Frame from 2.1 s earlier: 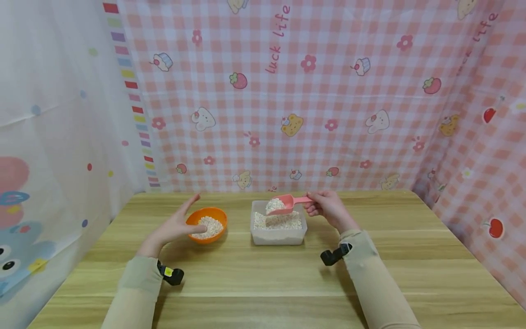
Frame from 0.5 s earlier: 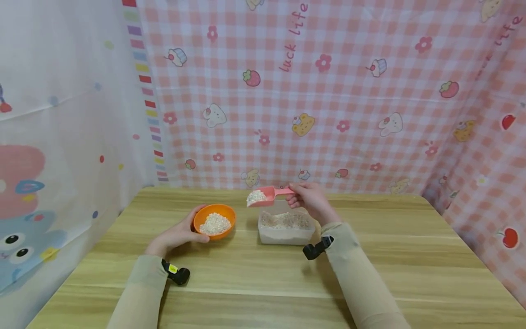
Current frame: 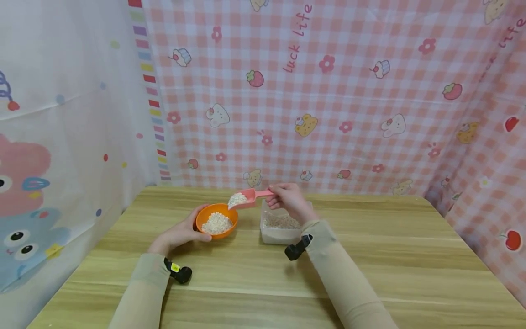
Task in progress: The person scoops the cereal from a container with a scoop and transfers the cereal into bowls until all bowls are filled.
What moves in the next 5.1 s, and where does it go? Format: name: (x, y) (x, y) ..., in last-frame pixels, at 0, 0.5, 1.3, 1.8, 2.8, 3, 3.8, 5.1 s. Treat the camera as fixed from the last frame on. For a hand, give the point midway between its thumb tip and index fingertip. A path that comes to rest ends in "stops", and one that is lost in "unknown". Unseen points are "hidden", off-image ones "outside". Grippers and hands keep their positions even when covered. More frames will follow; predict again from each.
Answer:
pink plastic scoop: (246, 198) (237, 201) (225, 209) (223, 211) (233, 206) (236, 205) (255, 198) (308, 196)
right hand: (266, 188) (257, 189) (242, 196) (232, 197) (245, 193) (247, 191) (271, 184) (327, 187)

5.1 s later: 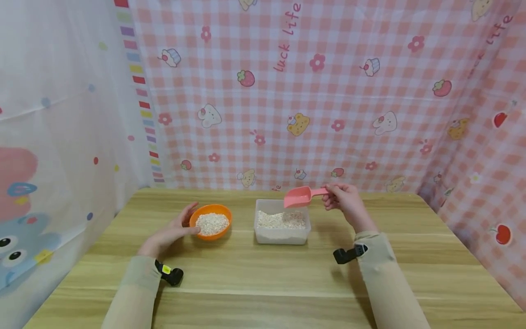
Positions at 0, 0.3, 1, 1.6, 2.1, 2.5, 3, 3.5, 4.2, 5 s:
pink plastic scoop: (302, 196) (302, 195) (302, 196) (300, 199) (295, 200) (299, 202) (298, 208) (297, 215) (293, 218) (286, 218)
left hand: (202, 212) (202, 199) (241, 182) (269, 206) stops
right hand: (320, 186) (320, 185) (321, 186) (318, 189) (312, 188) (313, 186) (307, 188) (304, 197) (306, 204) (299, 204)

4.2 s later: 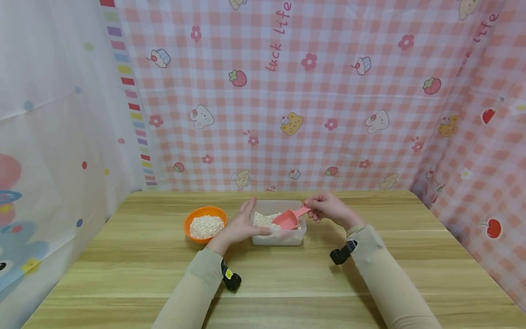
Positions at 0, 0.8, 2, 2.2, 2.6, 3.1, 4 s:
pink plastic scoop: (288, 218) (281, 218) (281, 211) (284, 208) stops
left hand: (263, 210) (263, 210) (263, 210) (263, 210) (263, 210) (263, 210) (224, 200)
right hand: (301, 204) (294, 204) (298, 200) (300, 197) (303, 195) stops

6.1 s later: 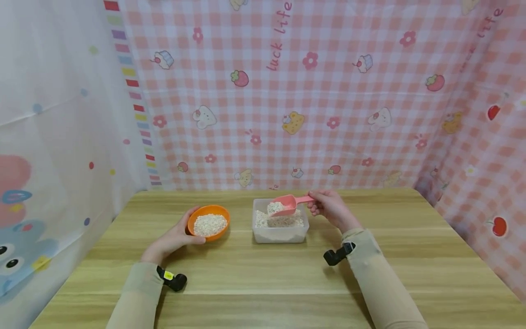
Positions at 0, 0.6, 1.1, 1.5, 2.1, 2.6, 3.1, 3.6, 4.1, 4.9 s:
pink plastic scoop: (286, 204) (262, 198) (241, 201) (228, 202) (213, 208) (208, 215) (217, 208) (225, 208) (250, 197) (293, 194)
right hand: (304, 193) (281, 186) (260, 187) (248, 187) (232, 191) (222, 198) (228, 193) (235, 190) (267, 183) (311, 184)

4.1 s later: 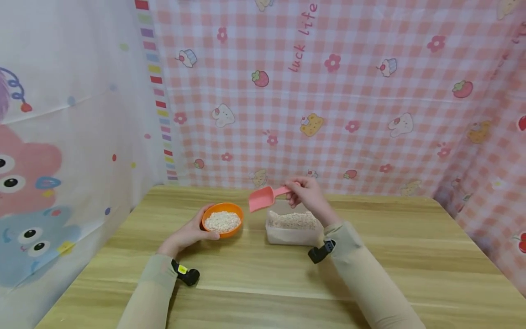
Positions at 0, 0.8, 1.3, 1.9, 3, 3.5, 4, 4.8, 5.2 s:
pink plastic scoop: (265, 196) (308, 196) (310, 197) (310, 200) (310, 205) (308, 210) (295, 215) (286, 216) (290, 214)
left hand: (218, 216) (218, 216) (220, 199) (272, 201) (275, 209) stops
right hand: (282, 183) (327, 187) (330, 189) (329, 191) (323, 188) (317, 193) (305, 201) (298, 203) (307, 201)

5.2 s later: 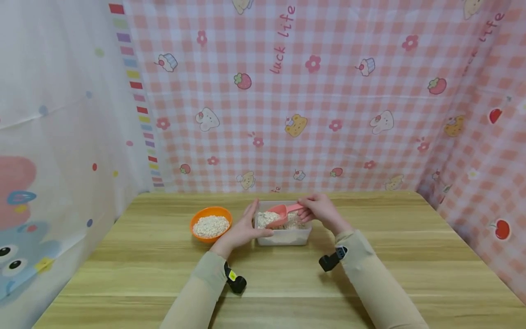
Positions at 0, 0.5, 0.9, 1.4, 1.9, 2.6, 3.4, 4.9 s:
pink plastic scoop: (279, 215) (285, 210) (288, 205) stops
right hand: (295, 201) (302, 199) (307, 196) stops

